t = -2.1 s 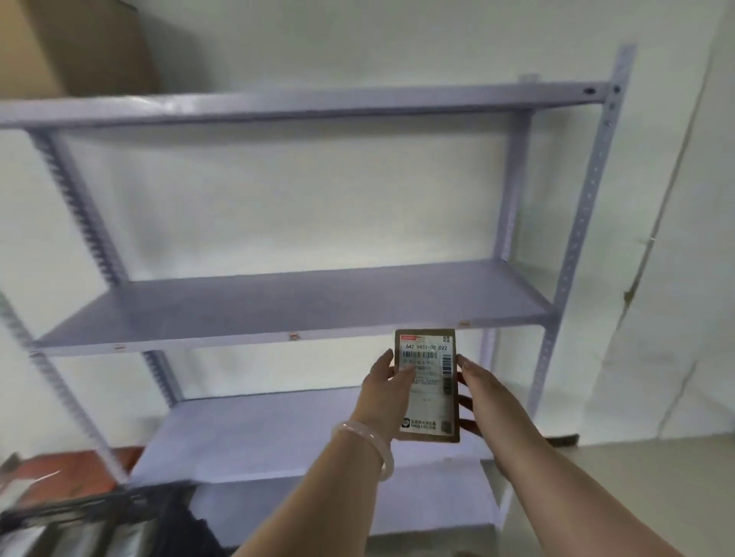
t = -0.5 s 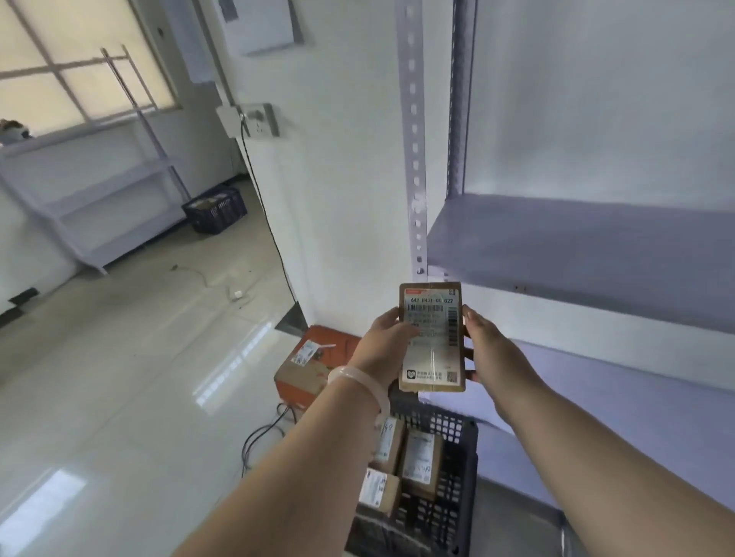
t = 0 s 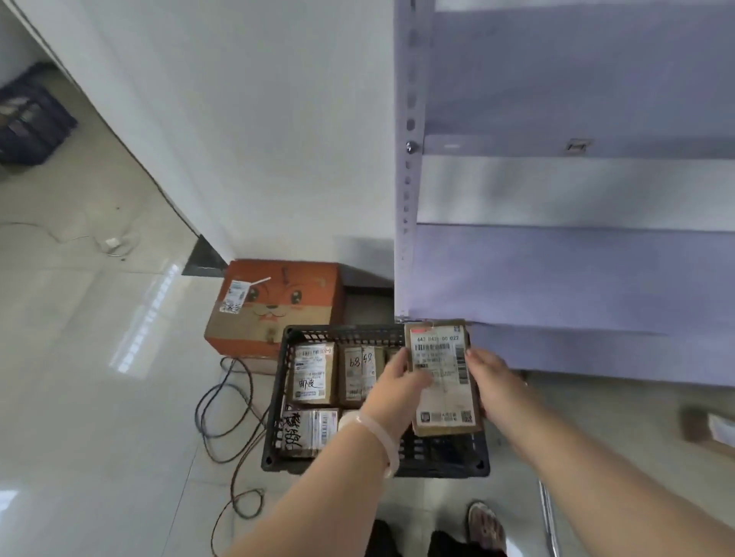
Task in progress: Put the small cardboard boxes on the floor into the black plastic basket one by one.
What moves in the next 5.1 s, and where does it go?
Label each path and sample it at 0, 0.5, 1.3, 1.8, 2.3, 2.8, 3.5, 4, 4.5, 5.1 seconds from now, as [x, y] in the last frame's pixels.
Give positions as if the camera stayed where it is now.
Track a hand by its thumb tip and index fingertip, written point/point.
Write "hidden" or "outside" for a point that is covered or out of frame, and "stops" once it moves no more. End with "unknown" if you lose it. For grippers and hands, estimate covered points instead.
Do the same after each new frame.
small cardboard box with red-marked white label: [442, 377] [407, 378] [403, 370] [421, 380] stops
left hand: [431, 380]/[436, 356] [402, 379]/[400, 368] [397, 377]/[392, 357] [445, 333]/[432, 311] outside unknown
right hand: [468, 347]/[456, 349] [424, 367]/[425, 362] [415, 367]/[417, 362] [481, 334]/[481, 328] outside unknown

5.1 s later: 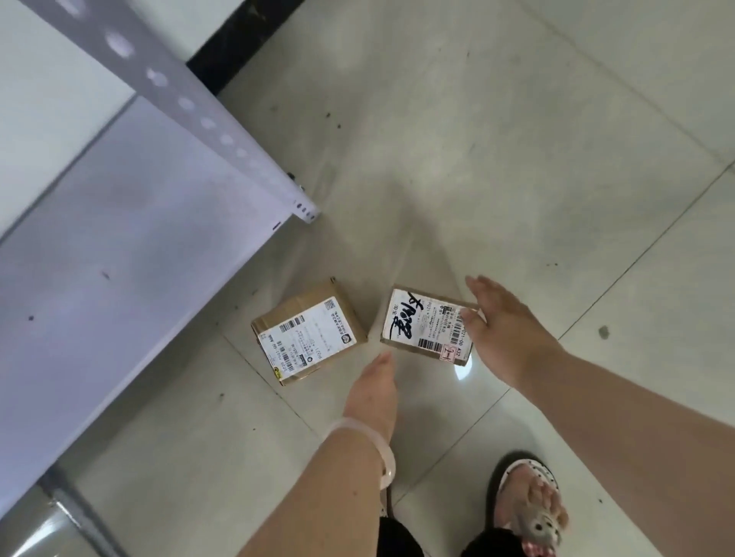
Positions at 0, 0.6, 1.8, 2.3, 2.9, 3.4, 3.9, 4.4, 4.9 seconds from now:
small cardboard box with bold black handwriting: [430, 325] [473, 260] hidden hidden hidden hidden hidden hidden hidden
left hand: [388, 354]/[393, 353] [434, 247]/[473, 227] unknown
right hand: [465, 306]/[468, 273] [522, 245]/[495, 234] unknown

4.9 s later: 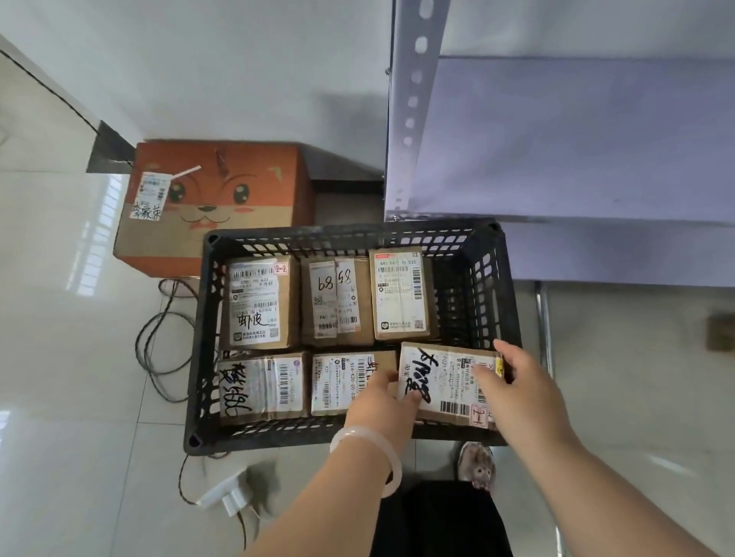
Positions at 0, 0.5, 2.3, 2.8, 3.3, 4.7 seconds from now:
small cardboard box with yellow-cornered white label: [722, 333] [722, 333] [722, 333] [722, 333] [722, 333] outside
left hand: [414, 388]/[402, 374] [422, 378]/[417, 377] unknown
right hand: [476, 363]/[490, 333] [464, 347]/[482, 329] unknown

